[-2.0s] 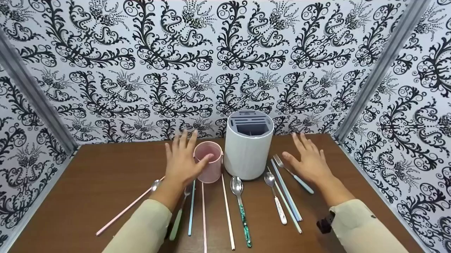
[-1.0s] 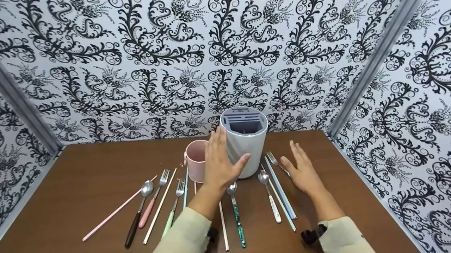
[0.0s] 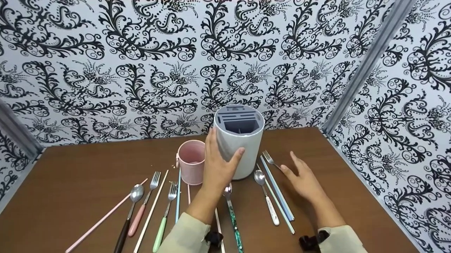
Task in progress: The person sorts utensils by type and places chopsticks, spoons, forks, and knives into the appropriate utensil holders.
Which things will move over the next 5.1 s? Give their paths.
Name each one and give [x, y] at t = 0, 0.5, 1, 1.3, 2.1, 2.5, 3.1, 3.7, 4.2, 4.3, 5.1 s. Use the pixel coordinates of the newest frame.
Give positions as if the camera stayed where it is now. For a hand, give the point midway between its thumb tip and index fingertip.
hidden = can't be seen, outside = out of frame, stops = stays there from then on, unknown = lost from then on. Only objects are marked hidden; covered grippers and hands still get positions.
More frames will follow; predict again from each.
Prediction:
fork with light blue handle: [280, 169] [280, 169] [283, 172] [283, 171] [284, 172] [287, 170] [290, 161] [297, 154] [294, 139] [292, 133] [268, 111]
right hand: [289, 160] [290, 167] [290, 176] [290, 178] [290, 179] [294, 177] [291, 170] [292, 163] [291, 144] [288, 139] [265, 115]

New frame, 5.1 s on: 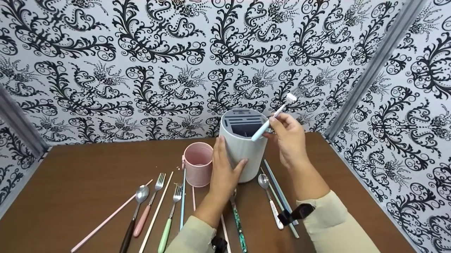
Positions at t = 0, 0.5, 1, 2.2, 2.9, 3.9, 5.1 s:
fork with light blue handle: [275, 115] [267, 109] [249, 115] [237, 129] [235, 128] stops
right hand: [272, 119] [259, 116] [247, 120] [241, 128] [240, 129] [264, 136] [273, 166]

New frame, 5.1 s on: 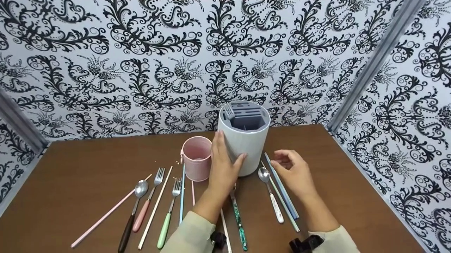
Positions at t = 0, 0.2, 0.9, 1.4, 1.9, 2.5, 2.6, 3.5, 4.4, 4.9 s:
pale mint chopstick: [283, 186] [283, 186] [283, 186] [283, 186] [284, 185] [285, 185] [286, 185] [289, 175] [286, 146] [289, 115]
right hand: [274, 160] [274, 162] [282, 172] [282, 179] [284, 180] [284, 183] [285, 184] [290, 172] [285, 145] [287, 116]

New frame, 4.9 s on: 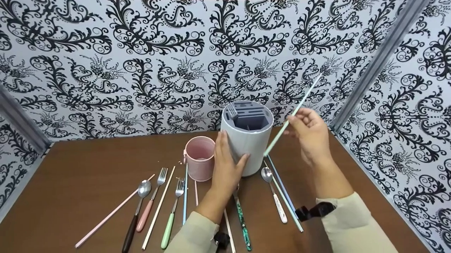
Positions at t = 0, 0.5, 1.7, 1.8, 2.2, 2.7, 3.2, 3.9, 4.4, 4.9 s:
pale mint chopstick: [293, 115] [302, 94] [278, 103] [277, 104] [272, 109] [264, 116] stops
right hand: [291, 116] [298, 96] [275, 110] [274, 110] [274, 109] [277, 110] [279, 113] [284, 137] [284, 154] [280, 160]

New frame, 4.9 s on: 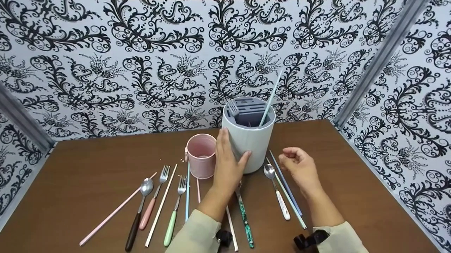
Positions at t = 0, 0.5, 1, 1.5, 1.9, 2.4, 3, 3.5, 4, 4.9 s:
periwinkle blue chopstick: [285, 183] [285, 183] [285, 183] [286, 184] [289, 183] [291, 180] [295, 164] [301, 139] [310, 97] [284, 91]
right hand: [283, 156] [285, 165] [283, 176] [284, 178] [288, 181] [289, 177] [295, 160] [300, 134] [308, 97] [280, 99]

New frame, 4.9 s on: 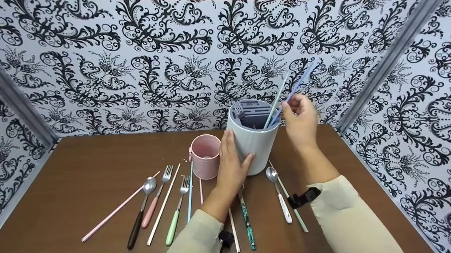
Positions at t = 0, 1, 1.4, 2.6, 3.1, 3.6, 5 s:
periwinkle blue chopstick: [291, 95] [283, 104] [272, 114] stops
right hand: [286, 103] [279, 110] [279, 109] [286, 129] [287, 149] [284, 162] [285, 191]

